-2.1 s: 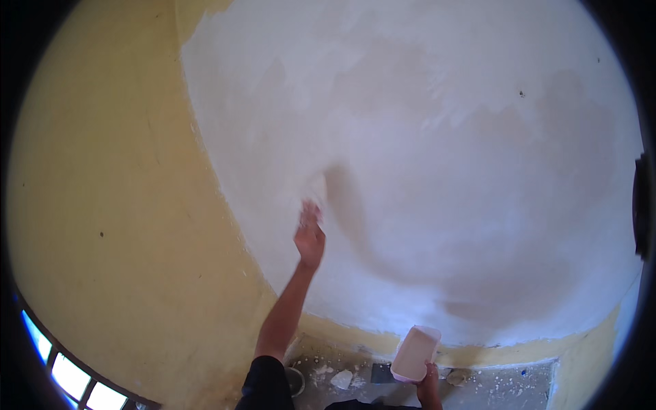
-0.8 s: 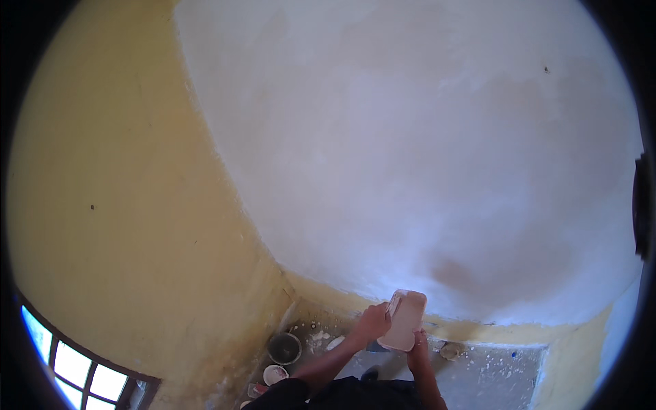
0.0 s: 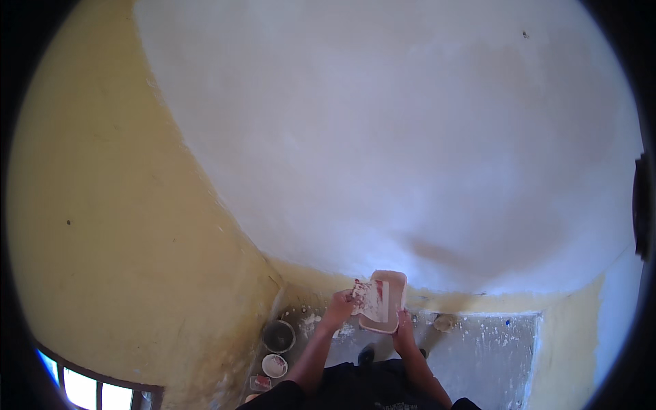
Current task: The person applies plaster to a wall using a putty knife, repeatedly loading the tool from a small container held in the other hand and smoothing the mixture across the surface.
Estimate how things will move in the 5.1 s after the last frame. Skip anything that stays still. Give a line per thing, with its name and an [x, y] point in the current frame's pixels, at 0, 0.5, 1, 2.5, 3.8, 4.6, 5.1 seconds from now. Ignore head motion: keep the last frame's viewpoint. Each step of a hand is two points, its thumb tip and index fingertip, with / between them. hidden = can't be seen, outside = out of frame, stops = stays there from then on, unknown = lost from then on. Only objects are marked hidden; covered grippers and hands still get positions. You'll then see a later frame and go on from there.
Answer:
red plaster-covered putty knife: [370, 300] [371, 291] [369, 272] [388, 155] [338, 172] [397, 287] [402, 282]
pink rectangular plaster container: [385, 302] [393, 298] [409, 309] [405, 318] [412, 312] [410, 302] [405, 290]
left hand: [357, 303]/[362, 296] [358, 299]/[361, 288] [361, 289]/[363, 279] [408, 181]/[394, 160] [360, 188]/[347, 176] [389, 283]/[392, 280] [398, 293]/[397, 286]
right hand: [399, 311]/[395, 306] [397, 314]/[400, 302] [421, 319]/[417, 312] [412, 324]/[404, 314] [425, 318]/[413, 312] [418, 316]/[417, 309] [414, 302]/[414, 296]

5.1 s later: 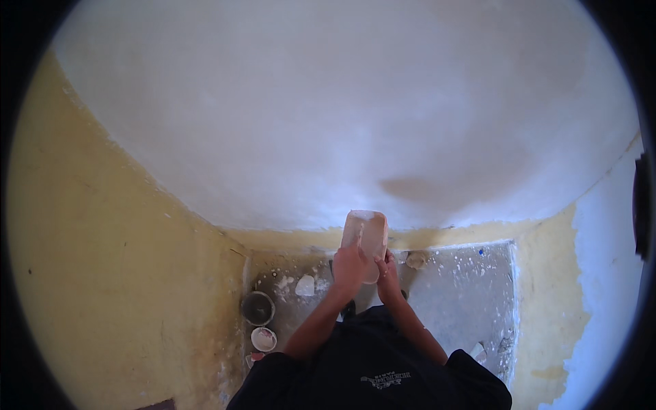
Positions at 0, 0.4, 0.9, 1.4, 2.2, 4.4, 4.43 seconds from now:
red plaster-covered putty knife: [361, 236] [359, 246] [268, 153] [327, 180] [385, 95] [336, 204] [327, 204]
pink rectangular plaster container: [367, 243] [377, 245] [390, 249] [394, 254] [396, 259] [408, 258] [408, 258]
left hand: [359, 249]/[357, 241] [345, 245]/[348, 240] [278, 171]/[271, 159] [336, 204]/[328, 190] [388, 138]/[381, 111] [336, 229]/[337, 215] [326, 226]/[325, 213]
right hand: [379, 257]/[378, 247] [391, 255]/[386, 248] [406, 259]/[401, 252] [407, 266]/[402, 258] [392, 275]/[401, 259] [423, 269]/[414, 259] [423, 269]/[414, 260]

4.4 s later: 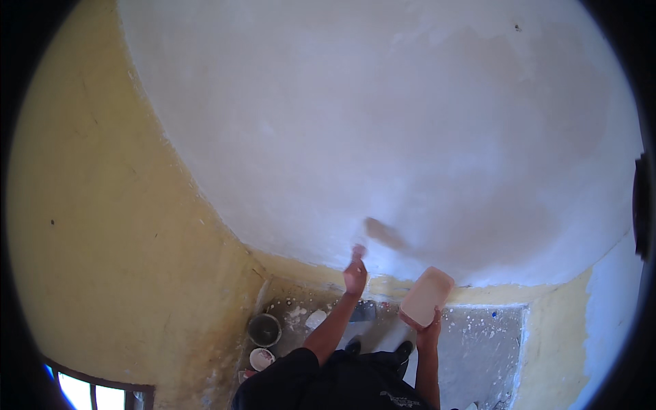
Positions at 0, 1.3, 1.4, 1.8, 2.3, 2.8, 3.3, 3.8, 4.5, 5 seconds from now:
red plaster-covered putty knife: [361, 238] [375, 217] [385, 242] [302, 207] [423, 214] [390, 282] [384, 291] [368, 284] [282, 147] [246, 194]
pink rectangular plaster container: [426, 297] [428, 304] [430, 302] [428, 306] [423, 296] [401, 290] [386, 291] [393, 290] stops
left hand: [356, 258]/[358, 246] [374, 235]/[378, 224] [377, 258]/[384, 248] [321, 218]/[311, 212] [416, 232]/[414, 220] [386, 289]/[384, 285] [378, 290]/[375, 290] [355, 287]/[359, 281] [287, 172]/[279, 155] [250, 199]/[252, 200]
right hand: [439, 308]/[431, 300] [438, 314]/[431, 305] [440, 313]/[433, 304] [440, 316]/[433, 307] [432, 310]/[427, 303] [410, 303]/[409, 296] [397, 301]/[394, 296] [409, 302]/[398, 296] [398, 307]/[396, 298] [407, 305]/[399, 298]

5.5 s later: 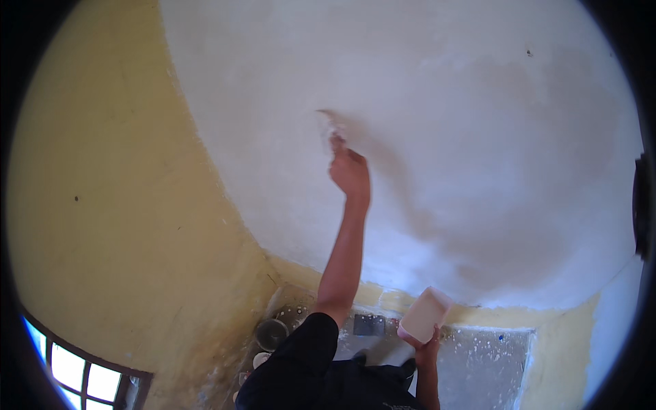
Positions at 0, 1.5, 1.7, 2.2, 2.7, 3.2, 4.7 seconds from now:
red plaster-covered putty knife: [330, 128] [271, 149] [321, 132] [427, 208] [406, 301] [406, 306] [542, 128]
pink rectangular plaster container: [423, 317] [429, 318] [430, 313] [429, 312] [414, 305] [405, 304] [447, 350]
left hand: [348, 154]/[336, 137] [285, 162]/[275, 153] [342, 155]/[328, 140] [413, 235]/[417, 219] [402, 301]/[401, 297] [400, 303]/[399, 302] [513, 176]/[545, 153]
right hand: [437, 326]/[427, 318] [444, 327]/[433, 318] [440, 324]/[435, 315] [440, 320]/[431, 312] [424, 319]/[421, 312] [415, 316]/[414, 311] [457, 362]/[452, 354]

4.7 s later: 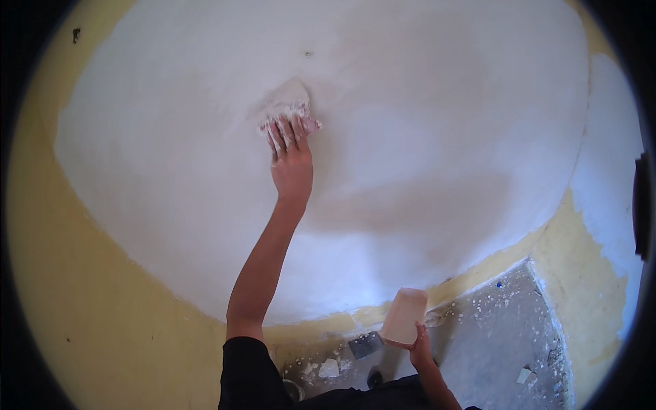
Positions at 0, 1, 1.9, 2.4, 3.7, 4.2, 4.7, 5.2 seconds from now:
red plaster-covered putty knife: [287, 107] [312, 112] [366, 188] [259, 106] [419, 274] [433, 271] [430, 273] [435, 276]
pink rectangular plaster container: [404, 318] [431, 304] [445, 289] [446, 286] [431, 281] [432, 283] [435, 281] [428, 284]
left hand: [294, 147]/[297, 118] [325, 148]/[321, 120] [365, 215]/[365, 192] [269, 138]/[263, 116] [424, 284]/[419, 282] [430, 273]/[427, 275] [429, 277]/[424, 272] [430, 282]/[425, 280]
right hand: [419, 323]/[414, 319] [447, 304]/[439, 303] [460, 288]/[452, 290] [462, 284]/[452, 286] [447, 285]/[441, 279] [450, 283]/[441, 281] [452, 281]/[441, 278] [445, 287]/[437, 280]

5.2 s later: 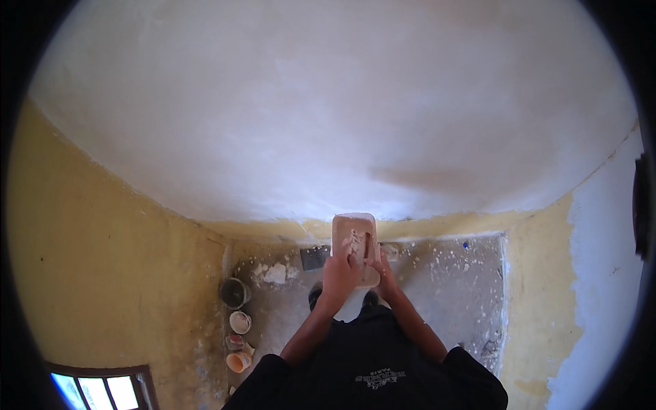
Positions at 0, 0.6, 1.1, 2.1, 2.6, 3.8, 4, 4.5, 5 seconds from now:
red plaster-covered putty knife: [360, 248] [342, 239] [357, 248] [337, 243] [184, 131] [190, 50] [254, 17] [219, 5] [234, 52]
pink rectangular plaster container: [356, 247] [359, 250] [356, 246] [366, 245] [394, 249] [418, 267] [419, 267] [421, 273] hidden
left hand: [350, 254]/[347, 246] [339, 251]/[337, 242] [353, 254]/[350, 248] [322, 252]/[327, 237] [197, 146]/[184, 135] [209, 64]/[201, 56] [280, 47]/[261, 27] [244, 39]/[232, 11] [247, 93]/[232, 68]
right hand: [370, 261]/[371, 242] [369, 254]/[366, 246] [368, 250]/[372, 242] [381, 252]/[377, 244] [411, 254]/[405, 247] [437, 269]/[425, 262] [439, 270]/[426, 262] [440, 274]/[430, 268] unknown

